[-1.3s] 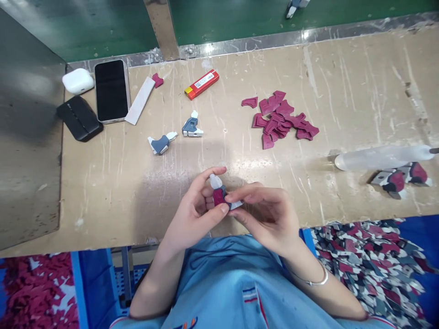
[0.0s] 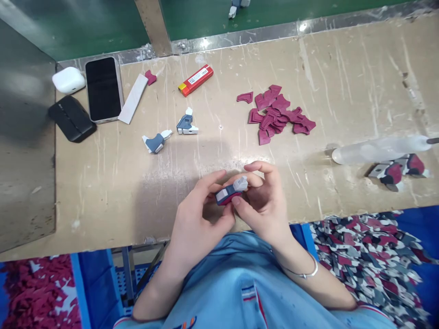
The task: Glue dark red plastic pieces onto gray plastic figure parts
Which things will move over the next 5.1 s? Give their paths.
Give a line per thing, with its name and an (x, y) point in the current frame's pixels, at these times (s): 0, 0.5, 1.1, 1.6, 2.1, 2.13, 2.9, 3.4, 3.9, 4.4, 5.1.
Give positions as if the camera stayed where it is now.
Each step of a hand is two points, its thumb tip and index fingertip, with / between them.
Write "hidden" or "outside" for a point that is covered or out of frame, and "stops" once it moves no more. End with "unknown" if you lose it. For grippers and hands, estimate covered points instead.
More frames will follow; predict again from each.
gray figure part with dark red piece: (230, 192) (232, 191) (234, 189) (235, 188) (237, 187) (236, 186) (242, 212) (246, 221) (294, 197) (296, 197) (288, 176)
left hand: (230, 204)/(228, 174) (234, 203)/(223, 173) (233, 201)/(223, 171) (232, 196)/(226, 177) (230, 191)/(213, 187) (229, 191)/(211, 189) (230, 209)/(227, 210) (234, 220)/(228, 220) (166, 138)/(162, 119) (323, 191)/(300, 186) (276, 183)/(278, 172)
right hand: (226, 198)/(245, 172) (226, 197)/(246, 173) (228, 190)/(250, 173) (235, 189)/(256, 177) (237, 188)/(255, 174) (238, 188)/(254, 173) (242, 234)/(239, 204) (239, 243)/(265, 201) (281, 195)/(318, 181) (292, 207)/(319, 232) (281, 177)/(326, 161)

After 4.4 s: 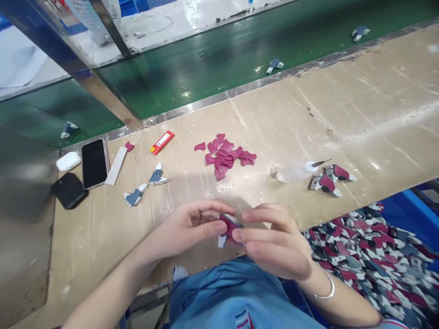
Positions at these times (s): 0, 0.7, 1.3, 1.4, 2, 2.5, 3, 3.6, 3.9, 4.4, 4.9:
gray figure part with dark red piece: (230, 229) (229, 211) (308, 201) (311, 202) (306, 200) (313, 202) stops
gray and white figure part: (275, 66) (275, 66) (275, 66) (275, 66) (238, 79) (207, 118) (184, 233) (183, 236) (189, 232) stops
translucent glue bottle: (296, 172) (296, 172) (296, 172) (296, 172) (296, 172) (296, 172) (286, 173) (235, 214) (232, 216) (229, 226) (233, 230)
left hand: (235, 224)/(234, 219) (221, 218)/(222, 208) (202, 144)/(196, 137) (211, 114)/(206, 108) (238, 83)/(231, 81) (197, 123)/(174, 98) (185, 228)/(189, 209) (196, 238)/(186, 211) (199, 239)/(188, 209) (199, 240)/(187, 210) (195, 243)/(187, 209)
right hand: (231, 238)/(234, 259) (224, 212)/(242, 198) (309, 203)/(317, 192) (321, 202)/(327, 191) (318, 199)/(306, 196) (349, 219)/(306, 196) (291, 158)/(286, 168) (225, 221)/(218, 208) (216, 229)/(216, 209) (210, 239)/(209, 215) (213, 249)/(208, 227)

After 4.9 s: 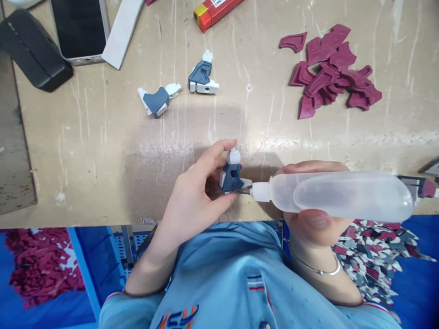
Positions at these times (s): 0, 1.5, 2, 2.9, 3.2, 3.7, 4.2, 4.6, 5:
gray and white figure part: (233, 175) (231, 176) (240, 176) (245, 172) (242, 170) (242, 169) (255, 176) (252, 176) (267, 172)
translucent glue bottle: (336, 194) (357, 179) outside outside stops
dark red plastic piece: hidden hidden hidden (286, 159) (250, 168) (246, 169) (244, 178) (241, 178) (263, 176)
left hand: (232, 191)/(238, 144) (238, 188)/(237, 144) (238, 183)/(230, 147) (246, 184)/(242, 143) (239, 184)/(243, 143) (234, 186)/(242, 142) (273, 186)/(238, 145) (268, 188)/(241, 146) (262, 185)/(270, 167)
right hand: (306, 213)/(276, 177) (326, 188)/(308, 161) (372, 153)/(341, 127) (299, 177)/(279, 172) (263, 197)/(235, 191) (251, 195)/(231, 187) (262, 196)/(278, 170) (250, 195)/(284, 177) (259, 193)/(307, 161)

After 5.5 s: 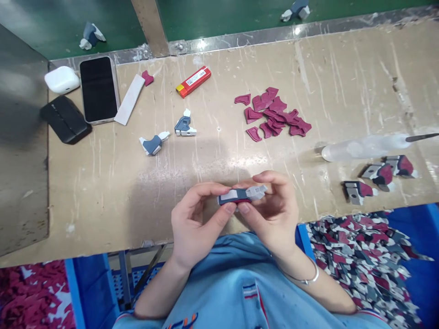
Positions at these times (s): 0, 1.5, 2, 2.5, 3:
gray and white figure part: (239, 195) (257, 208) (301, 193) (328, 184) (310, 181)
gray and white figure part: (296, 11) (296, 11) (296, 11) outside (240, 174)
dark red plastic piece: (238, 202) (260, 199) (308, 183) (361, 167) (331, 173)
left hand: (236, 202)/(229, 196) (234, 201)/(247, 198) (225, 63)/(210, 61) (229, 20)/(214, 0) (219, 189)/(213, 188)
right hand: (232, 202)/(255, 181) (247, 219)/(261, 200) (297, 192)/(299, 192) (316, 188)/(344, 173) (302, 185)/(340, 175)

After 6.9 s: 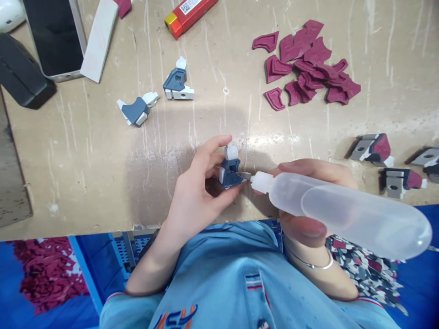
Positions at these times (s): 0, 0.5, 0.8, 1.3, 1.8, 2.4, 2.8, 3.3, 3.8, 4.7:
gray and white figure part: (231, 170) (231, 171) (232, 170) (227, 172) (225, 173) (220, 171) (219, 188) (219, 186) (222, 174) (215, 183)
translucent glue bottle: (346, 210) (367, 175) (378, 156) (394, 127) outside stops
dark red plastic piece: hidden hidden hidden hidden (358, 70) (283, 153) (269, 176) (260, 193) (230, 174) (207, 186)
left hand: (244, 184)/(229, 140) (240, 186)/(232, 141) (239, 185)/(232, 140) (235, 180)/(224, 145) (235, 179)/(222, 146) (238, 183)/(215, 142) (243, 194)/(202, 146) (241, 200)/(213, 148) (233, 186)/(218, 146) (226, 196)/(209, 151)

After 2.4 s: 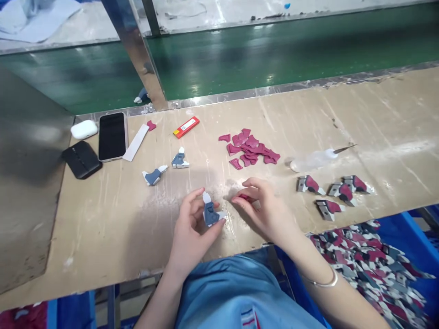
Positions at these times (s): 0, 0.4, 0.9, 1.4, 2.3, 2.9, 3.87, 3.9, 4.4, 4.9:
gray and white figure part: (211, 212) (209, 222) (209, 221) (213, 214) (206, 219) (210, 226) (227, 223) (227, 224) (230, 227) (220, 231)
dark red plastic piece: (245, 196) (234, 211) (230, 221) (216, 213) (202, 221) (205, 228) (221, 232) (221, 233) (226, 234) (223, 234)
left hand: (224, 220)/(206, 192) (226, 226)/(198, 197) (224, 229)/(204, 197) (222, 223)/(208, 194) (213, 226)/(202, 199) (223, 238)/(214, 211) (226, 233)/(219, 207) (226, 233)/(218, 206) (229, 231)/(226, 223) (223, 225)/(211, 232)
right hand: (232, 199)/(234, 191) (226, 209)/(223, 196) (231, 223)/(223, 213) (228, 223)/(208, 222) (219, 233)/(218, 213) (219, 234)/(214, 232) (224, 233)/(223, 210) (224, 232)/(222, 214) (224, 232)/(224, 225) (217, 246)/(214, 222)

